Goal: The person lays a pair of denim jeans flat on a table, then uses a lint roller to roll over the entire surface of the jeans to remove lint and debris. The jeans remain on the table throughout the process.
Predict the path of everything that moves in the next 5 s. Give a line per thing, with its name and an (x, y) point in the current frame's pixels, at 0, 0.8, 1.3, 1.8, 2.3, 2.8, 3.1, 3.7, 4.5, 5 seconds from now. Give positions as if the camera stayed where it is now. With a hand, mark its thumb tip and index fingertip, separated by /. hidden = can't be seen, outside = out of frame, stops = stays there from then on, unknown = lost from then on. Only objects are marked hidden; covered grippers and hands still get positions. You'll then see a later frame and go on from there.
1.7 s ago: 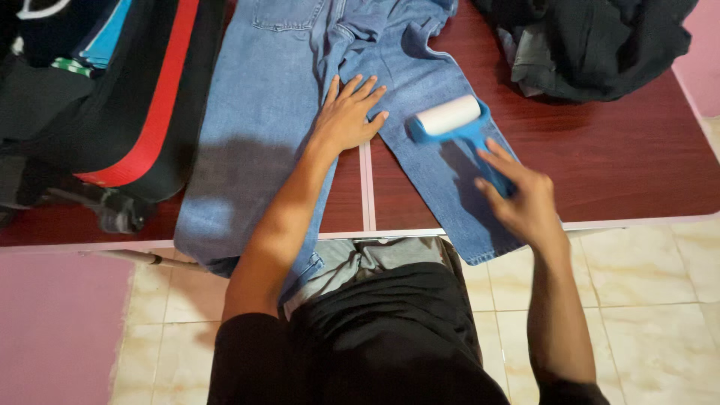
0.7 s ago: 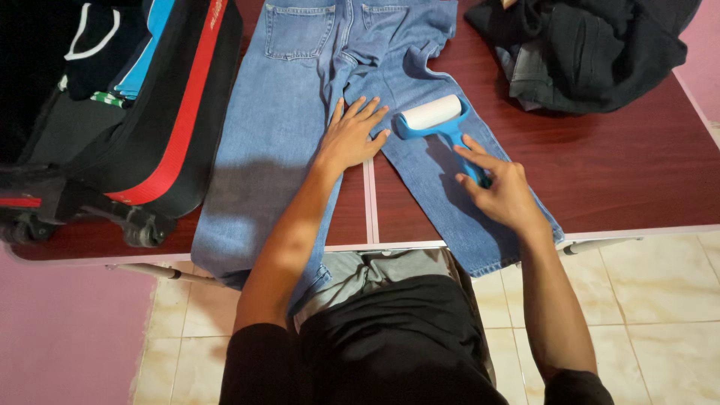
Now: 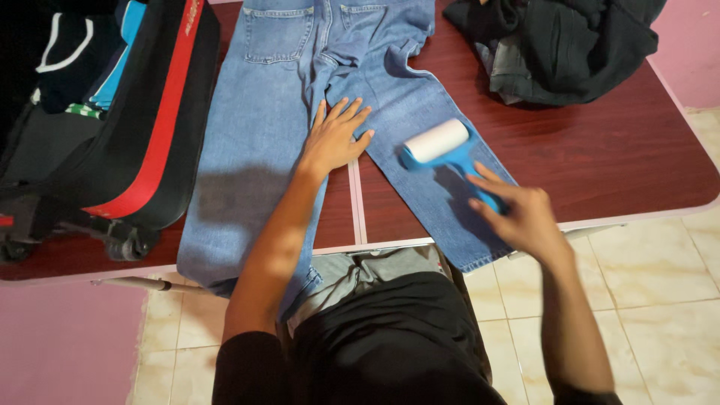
blue and white lint roller: (441, 150) (512, 194) (423, 61) (292, 87) (277, 96) (277, 108) (265, 132) (267, 118) (250, 134) (258, 75)
left hand: (370, 134)/(368, 109) (403, 159)/(398, 122) (349, 155)/(329, 108) (333, 185)/(299, 150) (290, 125)/(274, 100) (283, 152)/(274, 113) (285, 185)/(262, 148) (298, 166)/(271, 126) (277, 183)/(252, 150) (275, 119)/(255, 83)
right hand: (476, 207)/(472, 177) (586, 227)/(579, 205) (478, 92)/(474, 81) (332, 102)/(323, 89) (324, 160)/(293, 108) (360, 105)/(361, 72) (359, 101)/(360, 68) (341, 108)/(330, 78) (263, 109)/(258, 74) (322, 83)/(323, 52)

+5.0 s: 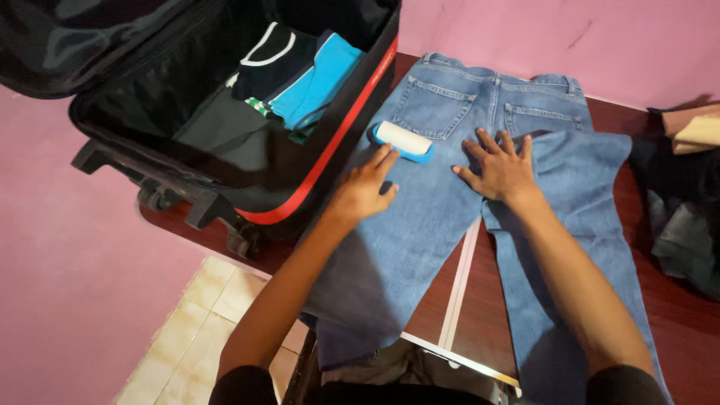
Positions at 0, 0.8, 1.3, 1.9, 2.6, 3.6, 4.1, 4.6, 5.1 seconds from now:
blue and white lint roller: (401, 144) (374, 208) (372, 221) (390, 192) (376, 221) (372, 217) (385, 183) (370, 243) (399, 159)
left hand: (396, 188)/(394, 149) (372, 264)/(367, 219) (378, 275)/(368, 229) (389, 246)/(384, 200) (383, 277)/(370, 228) (384, 275)/(369, 230) (392, 231)/(385, 191) (373, 308)/(365, 256) (399, 205)/(396, 162)
right hand: (453, 170)/(465, 140) (465, 188)/(476, 162) (508, 218)/(520, 185) (506, 220)/(516, 189) outside outside outside (519, 250)/(532, 204) (485, 211)/(501, 170)

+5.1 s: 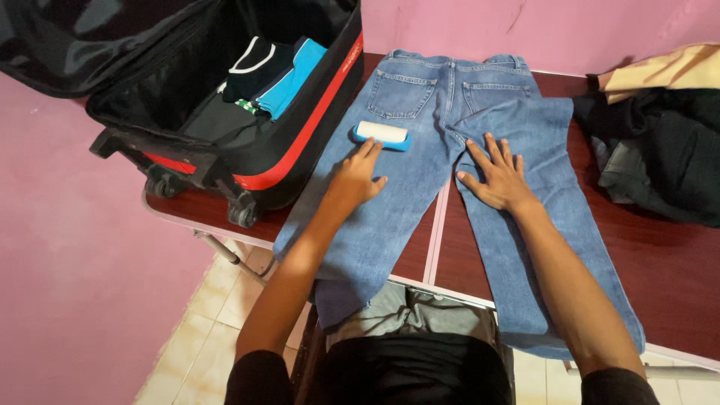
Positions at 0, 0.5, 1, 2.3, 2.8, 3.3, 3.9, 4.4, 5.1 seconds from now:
blue and white lint roller: (380, 137) (347, 210) (358, 185) (375, 146) (412, 81) (415, 82) (379, 141) (332, 221) (419, 111)
left hand: (384, 178)/(378, 141) (355, 271)/(344, 225) (371, 234)/(354, 195) (390, 189)/(378, 151) (411, 122)/(414, 86) (411, 122)/(413, 88) (376, 189)/(375, 150) (322, 284)/(323, 234) (418, 147)/(418, 115)
right hand: (458, 177)/(470, 142) (456, 179)/(465, 147) (457, 179)/(467, 145) (457, 137)/(475, 133) (445, 133)/(457, 106) (443, 134)/(457, 108) (463, 129)/(479, 104) (483, 161)/(499, 136) (480, 163)/(496, 129)

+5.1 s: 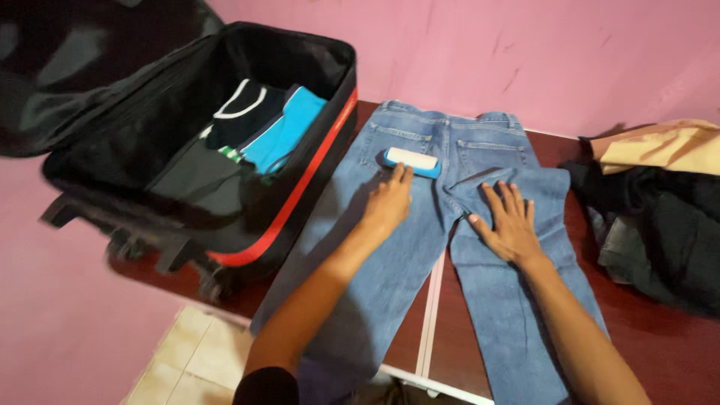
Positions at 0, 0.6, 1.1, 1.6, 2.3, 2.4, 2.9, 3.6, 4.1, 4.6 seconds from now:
blue and white lint roller: (409, 163) (414, 143) (385, 209) (331, 320) (385, 180) (390, 161) (401, 130) (360, 217) (324, 293) (381, 181)
left hand: (408, 199)/(408, 168) (408, 180)/(414, 148) (383, 260)/(382, 222) (330, 396)/(324, 344) (389, 222)/(385, 186) (394, 202)/(392, 168) (395, 164)/(401, 133) (355, 258)/(355, 228) (319, 353)/(316, 311) (381, 220)/(381, 188)

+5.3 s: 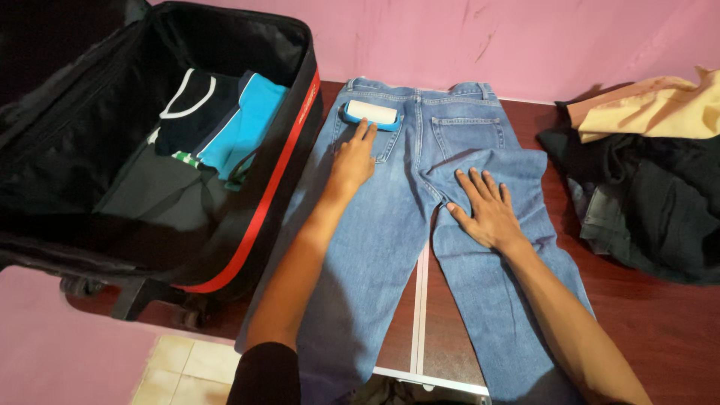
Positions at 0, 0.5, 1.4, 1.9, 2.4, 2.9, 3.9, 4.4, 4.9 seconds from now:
blue and white lint roller: (370, 117) (351, 160) (316, 275) (387, 163) (399, 107) (379, 155) (306, 254) (353, 146) (365, 110)
left hand: (372, 162)/(372, 124) (352, 204)/(352, 167) (297, 342)/(299, 292) (391, 212)/(385, 172) (404, 153)/(399, 113) (381, 202)/(379, 164) (299, 311)/(298, 270) (344, 187)/(352, 152) (359, 147)/(366, 115)

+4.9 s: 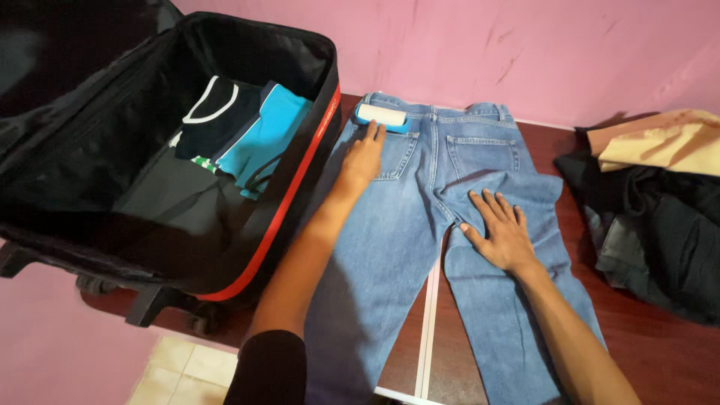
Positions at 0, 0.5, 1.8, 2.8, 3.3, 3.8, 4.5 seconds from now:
blue and white lint roller: (380, 119) (363, 168) (385, 164) (372, 185) (301, 300) (336, 231) (385, 122)
left hand: (371, 155)/(381, 124) (360, 212)/(363, 178) (376, 211)/(383, 170) (354, 236)/(370, 195) (310, 379)/(295, 319) (349, 311)/(331, 240) (398, 169)/(388, 128)

